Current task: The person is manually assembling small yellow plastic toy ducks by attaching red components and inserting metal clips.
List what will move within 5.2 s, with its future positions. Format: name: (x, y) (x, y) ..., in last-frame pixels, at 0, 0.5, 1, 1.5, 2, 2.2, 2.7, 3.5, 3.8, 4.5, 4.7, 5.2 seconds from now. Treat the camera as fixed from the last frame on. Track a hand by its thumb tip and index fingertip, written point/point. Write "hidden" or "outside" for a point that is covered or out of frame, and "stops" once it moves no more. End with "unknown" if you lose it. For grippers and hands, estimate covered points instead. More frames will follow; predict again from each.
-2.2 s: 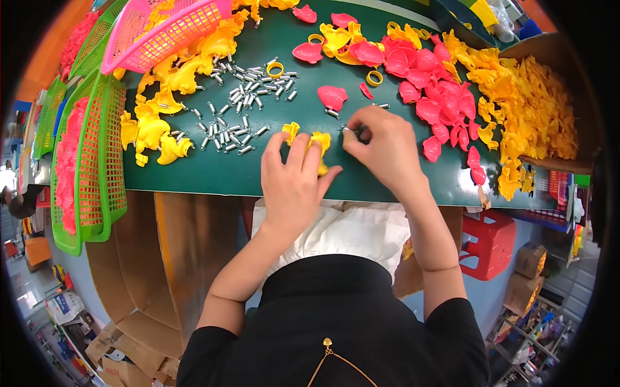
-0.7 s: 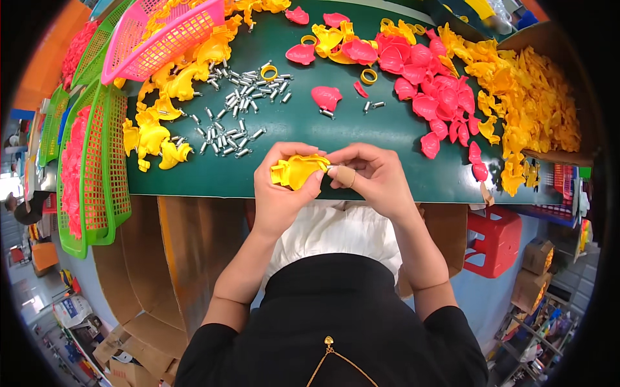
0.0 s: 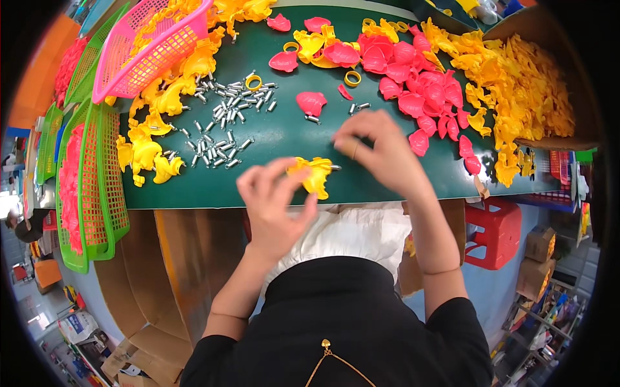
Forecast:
yellow toy half shell: (312, 176) (348, 176) (351, 169) (337, 177) (336, 173) (337, 173) (338, 173) (330, 169) (364, 193) (364, 180) (361, 174) (330, 165)
small metal spring: (335, 167) (360, 160) (359, 152) (360, 166) hidden hidden hidden hidden hidden (344, 153) (336, 158) (305, 167)
small red ridged strip: (345, 92) (380, 138) (362, 168) (354, 183) (352, 192) (352, 190) (353, 190) (343, 193) (389, 203) (370, 159) (361, 156) (324, 154)
red curved belly piece: (418, 142) (418, 142) (418, 142) (417, 144) (351, 163) (345, 161) (344, 158) (339, 165) (372, 176) (349, 180) (354, 186) (333, 184)
yellow toy cover shell: hidden hidden hidden hidden hidden hidden hidden hidden hidden (439, 142) (393, 170) (379, 174)
left hand: (305, 194)/(303, 169) (339, 200)/(344, 191) (341, 196)/(353, 184) (328, 198)/(334, 188) (334, 196)/(341, 181) (335, 194)/(343, 181) (336, 194)/(344, 182) (330, 193)/(336, 180) (333, 205)/(334, 158) (332, 163)/(361, 156) (341, 179)/(356, 147) (325, 186)/(319, 135)
right hand: (342, 142)/(342, 134) (383, 144)/(382, 138) (371, 178)/(370, 167) (428, 143)/(419, 128) (355, 163)/(352, 152) (354, 161)/(354, 152) (356, 160)/(358, 155) (352, 180)/(349, 163) (375, 184)/(372, 165) (443, 155)/(448, 119) (384, 189)/(398, 146) (381, 173)/(388, 156)

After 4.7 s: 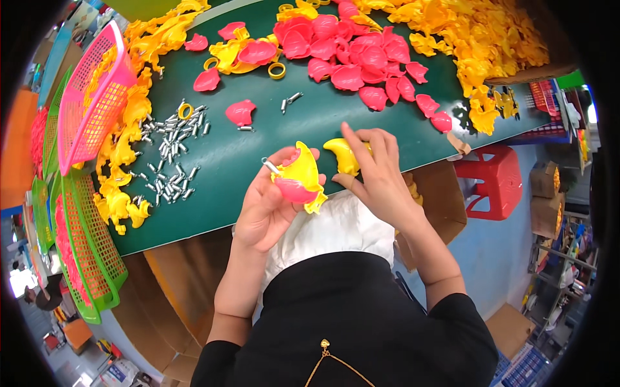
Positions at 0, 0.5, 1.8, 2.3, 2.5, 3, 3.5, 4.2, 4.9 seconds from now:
yellow toy half shell: (302, 174) (269, 174) (300, 188) (297, 181) (301, 167) (361, 112) (327, 153) (312, 164) (312, 161)
small metal spring: (270, 166) (245, 183) (296, 184) (271, 191) (306, 166) (390, 124) (352, 153) (332, 160) (331, 161)
small red ridged strip: (292, 158) (256, 166) (288, 175) (270, 196) (288, 178) (311, 169) (334, 159) (309, 169) (311, 170)
red curved belly piece: (294, 191) (274, 193) (317, 195) (307, 189) (325, 165) hidden hidden hidden hidden
yellow toy cover shell: (345, 156) (328, 165) (310, 178) (301, 202) (307, 183) (364, 127) (330, 169) (317, 175) (318, 174)
yellow plastic ring: (277, 70) (277, 70) (277, 70) (277, 70) (277, 70) (295, 89) (306, 161) hidden hidden
left hand: (276, 188)/(293, 147) (263, 199)/(255, 145) (302, 203)/(279, 152) (301, 218)/(287, 170) (294, 197)/(286, 168) (288, 98)/(287, 90) (303, 169)/(301, 142) (310, 178)/(301, 167) (311, 182)/(302, 168)
right hand: (343, 178)/(342, 129) (331, 163)/(333, 143) (305, 217)/(301, 153) (315, 220)/(311, 168) (321, 206)/(319, 147) (347, 148)/(362, 97) (328, 185)/(332, 141) (321, 173)/(311, 160) (319, 182)/(312, 160)

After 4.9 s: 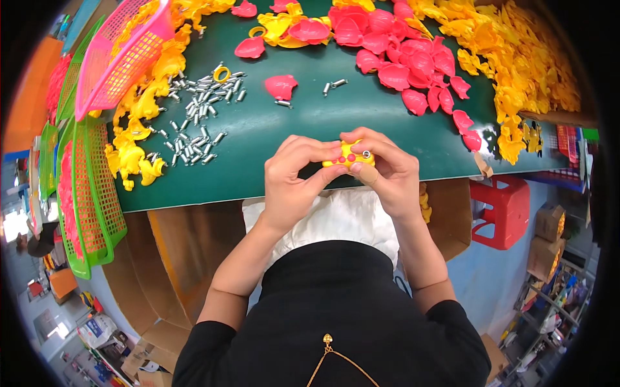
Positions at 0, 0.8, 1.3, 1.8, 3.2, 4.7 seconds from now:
yellow half shell with spring: hidden hidden (240, 119) (322, 166) stops
red curved belly piece: (250, 47) (250, 47) (275, 51) (371, 142) (318, 148) (318, 150)
left hand: (341, 171)/(336, 155) (161, 80)/(165, 66) (223, 144)/(224, 127) (309, 189)/(323, 170) (316, 189)/(318, 172) (317, 189)/(318, 173)
right hand: (349, 172)/(348, 150) (310, 81)/(292, 71) (290, 44)/(270, 41) (371, 142)/(375, 134) (329, 146)/(326, 138) (335, 156)/(326, 136)

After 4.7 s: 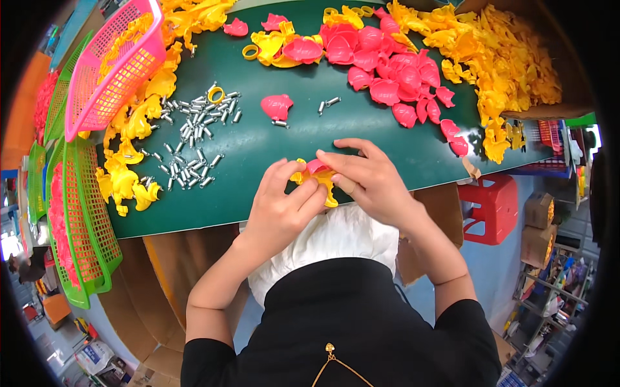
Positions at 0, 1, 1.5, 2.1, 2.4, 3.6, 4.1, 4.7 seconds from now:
yellow half shell with spring: (318, 182) (311, 168) (311, 167) (320, 165) (313, 170) (298, 183) (351, 236) (322, 202)
red curved belly piece: (317, 166) (293, 162) (293, 161) (305, 169) (304, 174) (296, 201) (348, 254) (320, 224)
small red ridged strip: hidden hidden (298, 61) (338, 152) (320, 158) hidden (347, 224) (313, 188)
small flat yellow scrap: hidden hidden hidden (297, 59) (297, 59) hidden (202, 220) hidden
left hand: (318, 205)/(318, 189) (302, 190)/(309, 175) (301, 189)/(309, 174) (312, 188)/(317, 175) (309, 189)/(317, 177) (280, 198)/(295, 154) (342, 258)/(352, 211) (312, 232)/(318, 166)
right hand: (335, 171)/(324, 151) (319, 56)/(307, 51) (309, 58)/(311, 55) (345, 161)/(344, 152) (328, 166)/(328, 157) (294, 60)/(288, 52) (210, 182)/(191, 170) (395, 91)/(377, 69)

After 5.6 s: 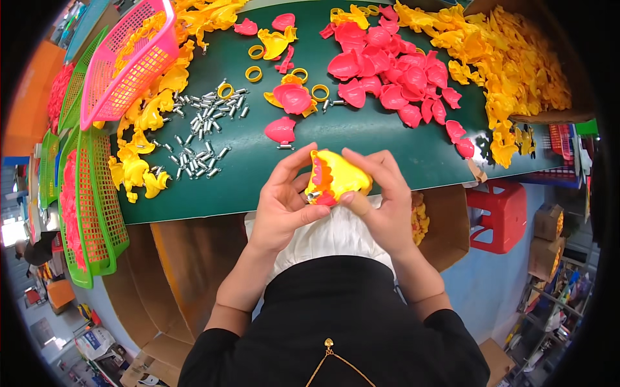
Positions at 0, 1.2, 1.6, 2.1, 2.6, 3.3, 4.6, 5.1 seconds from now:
yellow half shell with spring: (316, 179) (324, 186) (330, 171) (320, 173) (333, 71) (307, 84) hidden hidden
red curved belly piece: (326, 199) hidden (333, 189) (339, 182) hidden hidden hidden hidden
small red ridged strip: (318, 172) (326, 180) (314, 179) (299, 179) (336, 66) (308, 86) hidden hidden
yellow toy cover shell: (346, 174) (342, 188) (328, 201) (323, 192) (330, 83) (309, 98) hidden hidden
yellow half shell with spring: hidden hidden hidden hidden hidden hidden (177, 72) (217, 69)
red curved belly piece: (352, 93) (352, 93) (352, 93) (352, 93) (352, 93) (352, 93) (352, 93) (317, 81)
left hand: (331, 213)/(310, 144) (324, 211)/(325, 149) (314, 193)/(318, 148) (287, 189)/(296, 165) (330, 176)/(334, 152) (305, 138)/(285, 108) (180, 84)/(177, 81) (203, 82)/(205, 80)
right hand: (339, 199)/(347, 153) (329, 218)/(339, 165) (327, 212)/(343, 159) (329, 217)/(339, 157) (334, 93)/(335, 61) (318, 114)/(316, 72) (366, 147)/(367, 141) (317, 75)/(315, 67)

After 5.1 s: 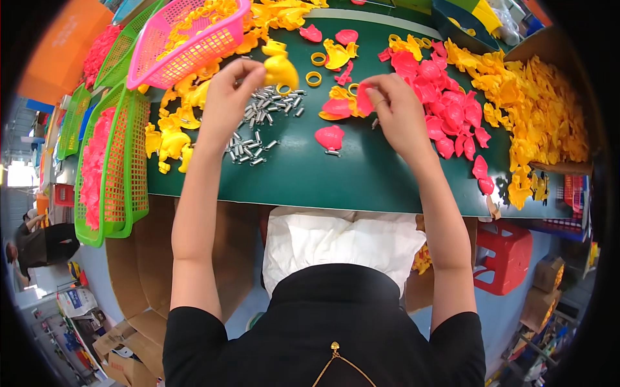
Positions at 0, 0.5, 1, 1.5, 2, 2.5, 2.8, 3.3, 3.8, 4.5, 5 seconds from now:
yellow half shell with spring: (278, 66) (345, 174) (334, 185) (332, 184) (330, 180) (329, 182) (346, 184) (360, 183) (358, 177) (358, 178) (367, 204)
red curved belly piece: (365, 98) (398, 167) (354, 161) (339, 169) (333, 165) (333, 171) (338, 180) (343, 173) (342, 170) (346, 172) (357, 197)
small red ridged strip: hidden hidden hidden hidden hidden hidden hidden (337, 80) (365, 166) (366, 169) (377, 188)
left hand: (263, 75)/(265, 73) (348, 217)/(351, 182) (321, 203)/(338, 186) (344, 214)/(335, 193) (344, 212)/(333, 194) (340, 211)/(342, 193) (331, 204)/(341, 194) (340, 197)/(345, 187) (340, 195)/(343, 185) (341, 194)/(349, 185) (343, 194)/(357, 165)
right hand: (368, 93)/(368, 85) (402, 167)/(406, 162) (359, 163)/(359, 152) (343, 170)/(345, 162) (343, 165)/(346, 162) (353, 180)/(340, 161) (370, 103)/(366, 91) (346, 76)/(342, 67) (374, 175)/(371, 165) (371, 181)/(369, 173) (385, 194)/(385, 182)

